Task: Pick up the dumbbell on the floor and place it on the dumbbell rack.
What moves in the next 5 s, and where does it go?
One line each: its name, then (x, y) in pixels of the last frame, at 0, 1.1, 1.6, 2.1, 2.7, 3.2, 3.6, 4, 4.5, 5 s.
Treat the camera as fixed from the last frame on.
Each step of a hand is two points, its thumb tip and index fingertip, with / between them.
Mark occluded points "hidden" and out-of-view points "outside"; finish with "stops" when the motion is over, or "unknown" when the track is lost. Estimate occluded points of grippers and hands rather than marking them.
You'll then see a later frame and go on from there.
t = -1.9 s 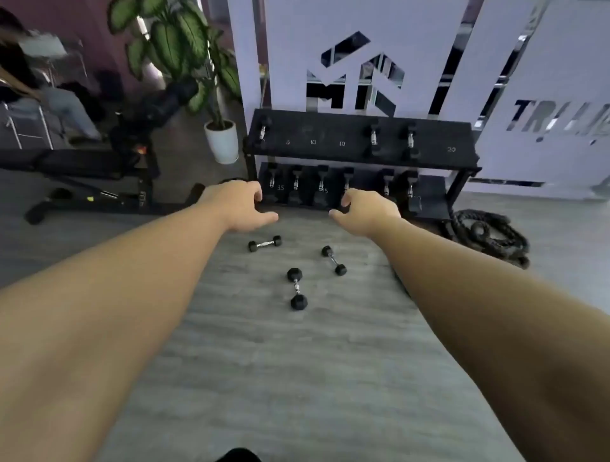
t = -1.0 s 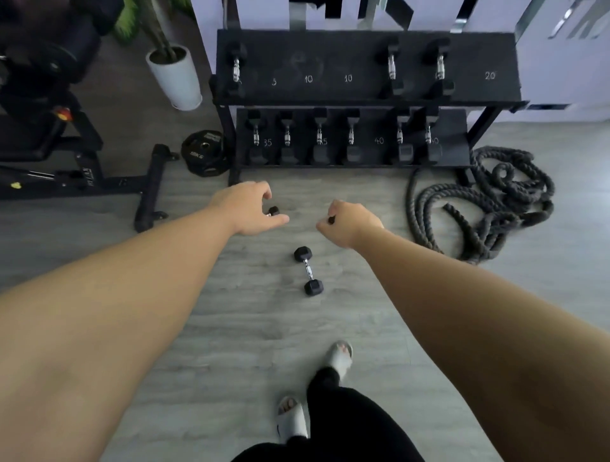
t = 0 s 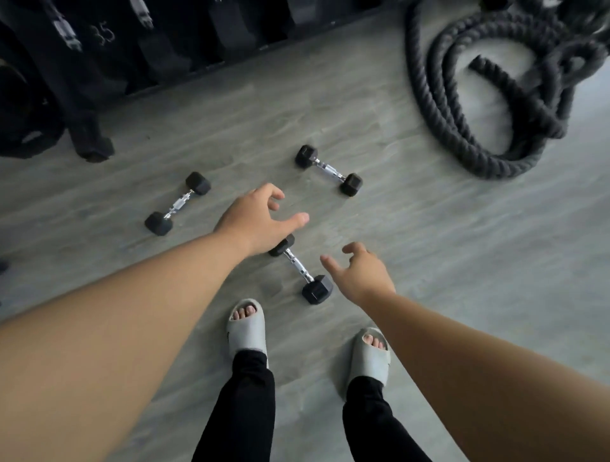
medium black hex dumbbell: (299, 267) (296, 260) (274, 191) outside hidden outside outside outside outside outside
left hand: (306, 215)/(284, 200) (291, 241)/(284, 220) (264, 152)/(246, 119) unknown
right hand: (320, 252)/(342, 249) (314, 268)/(322, 268) (301, 206)/(310, 206) outside outside outside outside outside outside outside

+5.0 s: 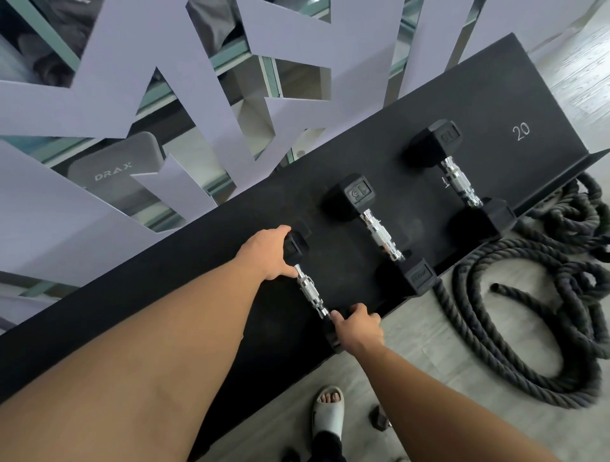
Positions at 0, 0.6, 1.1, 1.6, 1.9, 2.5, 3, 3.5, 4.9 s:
left hand: (296, 271)/(286, 225) (277, 313)/(256, 279) outside outside outside outside outside outside outside
right hand: (333, 308)/(353, 309) (373, 305)/(382, 280) outside/(381, 454) outside outside outside outside outside outside

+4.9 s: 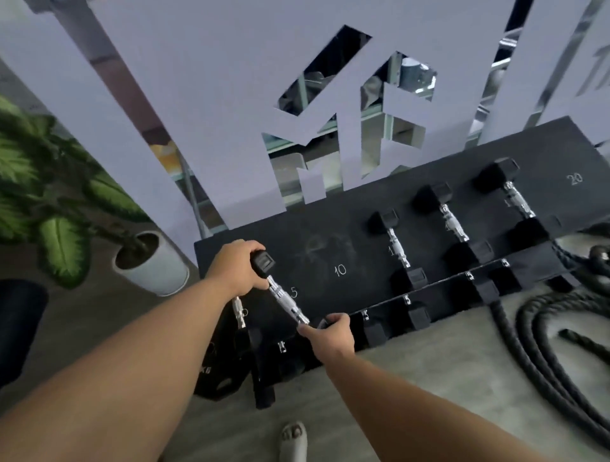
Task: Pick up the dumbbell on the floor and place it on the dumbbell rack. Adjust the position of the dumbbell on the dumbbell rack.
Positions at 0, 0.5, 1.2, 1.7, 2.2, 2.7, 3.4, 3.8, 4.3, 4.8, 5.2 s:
small black hex dumbbell: (287, 301) (285, 288) (289, 291) stops
medium black hex dumbbell: (239, 312) (239, 312) (239, 312) (239, 312) (239, 312) (239, 312) (237, 306) (237, 305) (249, 284) (330, 260) (341, 266)
left hand: (268, 287)/(264, 251) (272, 269)/(278, 246) (279, 270)/(283, 252) (215, 255)/(210, 242) (178, 289)/(168, 271) (203, 281)/(204, 258) (229, 287)/(235, 260) (228, 289)/(234, 261) (238, 267)/(244, 241) (321, 243)/(322, 220) (333, 250)/(332, 229)
right hand: (297, 325)/(324, 318) (285, 306)/(306, 309) (297, 293)/(309, 288) (295, 269)/(300, 251) (259, 279)/(260, 259) (245, 296)/(263, 289) (240, 322)/(263, 331) (238, 323)/(261, 331) (253, 302)/(276, 310) (336, 277)/(358, 288) (349, 283)/(374, 296)

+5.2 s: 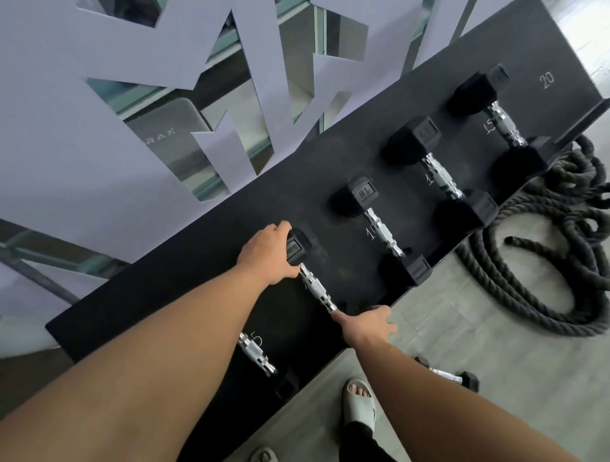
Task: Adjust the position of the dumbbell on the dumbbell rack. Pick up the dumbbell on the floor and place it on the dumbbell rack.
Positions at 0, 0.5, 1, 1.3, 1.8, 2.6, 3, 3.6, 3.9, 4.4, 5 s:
small black hex dumbbell: (446, 375) (446, 375) (446, 375) (446, 375) (446, 375) (446, 375) (446, 375) (447, 376) (447, 375) (503, 358) (594, 366)
left hand: (301, 272)/(287, 234) (275, 294)/(268, 266) outside outside outside (534, 417)/(504, 388) (461, 382)/(448, 368) (434, 367)/(422, 358) (432, 365)/(422, 356) (481, 347)/(470, 340) (577, 325)/(538, 270)
right hand: (337, 311)/(373, 315) (372, 317)/(389, 292) outside outside outside (577, 424)/(573, 407) (508, 381)/(508, 371) (461, 378)/(466, 373) (463, 377)/(465, 374) (517, 361)/(521, 352) (606, 388)/outside

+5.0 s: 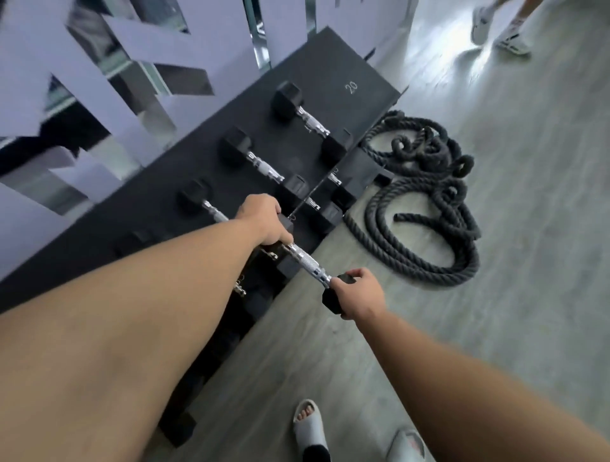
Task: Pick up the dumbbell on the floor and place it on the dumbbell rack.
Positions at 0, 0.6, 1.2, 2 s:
small black hex dumbbell: (308, 263) (101, 365) (24, 396) (22, 401)
left hand: (296, 239)/(280, 211) (72, 343)/(59, 295) (1, 376)/(4, 331) (14, 366)/(11, 340)
right hand: (331, 280)/(344, 278) (130, 380)/(160, 369) (46, 410)/(76, 399) (48, 409)/(61, 401)

